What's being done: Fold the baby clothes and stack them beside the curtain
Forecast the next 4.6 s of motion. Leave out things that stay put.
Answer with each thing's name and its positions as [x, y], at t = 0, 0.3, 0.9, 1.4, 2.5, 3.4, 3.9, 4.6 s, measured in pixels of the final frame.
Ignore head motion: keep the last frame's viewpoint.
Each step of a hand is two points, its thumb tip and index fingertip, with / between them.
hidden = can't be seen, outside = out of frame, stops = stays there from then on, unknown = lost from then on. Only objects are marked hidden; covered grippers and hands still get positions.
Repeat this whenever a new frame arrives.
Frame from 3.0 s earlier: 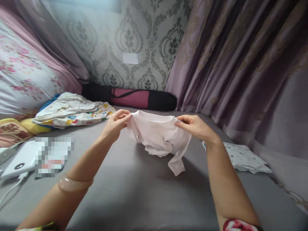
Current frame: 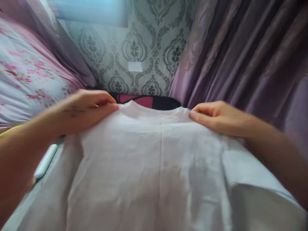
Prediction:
white long-sleeved baby shirt: [152, 183] [149, 182] [149, 162] [150, 153] [153, 150] [154, 147] [153, 148] [151, 148]
left hand: [117, 114]/[116, 114] [137, 135]/[135, 139] [139, 129]/[136, 131] [141, 125]/[140, 127] [156, 128]/[157, 126] [171, 134]/[173, 131] [175, 138]/[173, 132] [173, 139]/[173, 132]
right hand: [187, 117]/[188, 122] [170, 139]/[171, 142] [164, 133]/[166, 134] [164, 128]/[164, 128] [182, 139]/[184, 144] [201, 137]/[199, 135] [203, 142]/[198, 141] [172, 134]/[174, 132]

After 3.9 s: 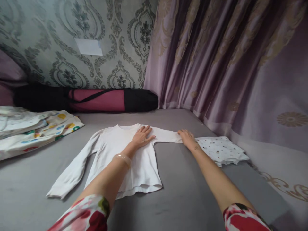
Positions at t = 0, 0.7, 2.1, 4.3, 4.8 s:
white long-sleeved baby shirt: [129, 155] [127, 155] [124, 157] [124, 157] [123, 160]
left hand: [154, 137]/[152, 129] [152, 138]/[152, 130] [66, 162]/[58, 168] [52, 165]/[46, 171] [88, 205]/[83, 189]
right hand: [183, 135]/[178, 134] [150, 133]/[153, 129] unknown

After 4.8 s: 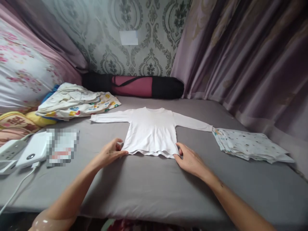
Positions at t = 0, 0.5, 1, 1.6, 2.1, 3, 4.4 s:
left hand: [129, 151]/[124, 143] [128, 145]/[122, 145] [124, 148]/[120, 145] [121, 148]/[120, 145] [172, 155]/[176, 152] [185, 157]/[181, 160] [150, 145]/[152, 142]
right hand: [178, 154]/[176, 146] [180, 153]/[179, 150] [188, 155]/[182, 152] [191, 160]/[181, 159] [182, 126]/[178, 125] [180, 124]/[178, 125] [171, 159]/[164, 149]

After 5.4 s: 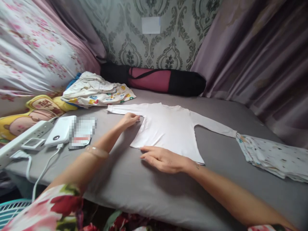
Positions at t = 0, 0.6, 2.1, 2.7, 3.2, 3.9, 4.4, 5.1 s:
left hand: [140, 117]/[139, 122] [145, 118]/[144, 119] [155, 126]/[154, 118] [159, 137]/[158, 127] [157, 138]/[157, 128] [158, 139]/[152, 126] unknown
right hand: [147, 159]/[139, 158] [130, 144]/[132, 146] [156, 133]/[158, 123] [177, 139]/[178, 130] [177, 143]/[177, 132] [177, 144]/[177, 133] [183, 120]/[180, 124] [182, 108]/[181, 108]

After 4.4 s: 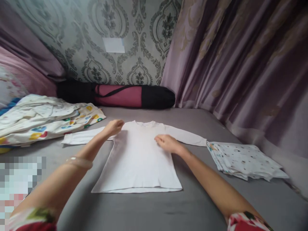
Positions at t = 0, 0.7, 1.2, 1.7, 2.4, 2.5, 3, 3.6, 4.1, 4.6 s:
right hand: [156, 139]/[155, 143] [156, 122]/[156, 123] [145, 137]/[149, 130] [194, 134]/[193, 133] [199, 123]/[201, 123] [197, 120]/[200, 119] [174, 112]/[176, 112] [142, 125]/[141, 128] [155, 128]/[161, 123] [154, 129]/[160, 124]

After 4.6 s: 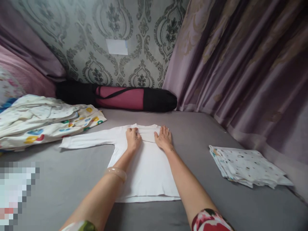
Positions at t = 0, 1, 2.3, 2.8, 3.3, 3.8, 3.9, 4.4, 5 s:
left hand: [137, 133]/[139, 129] [134, 135]/[137, 129] [129, 133]/[131, 128] [130, 132]/[133, 128] [131, 131]/[135, 128] [136, 133]/[139, 131] [136, 134]/[140, 132] [140, 138]/[141, 133] [143, 183]/[145, 166]
right hand: [156, 132]/[162, 127] [156, 132]/[163, 126] [135, 139]/[134, 131] [135, 139]/[134, 137] [136, 136]/[134, 137] [157, 132]/[160, 126] [157, 133]/[162, 127] [161, 142]/[162, 133] [158, 179]/[155, 161]

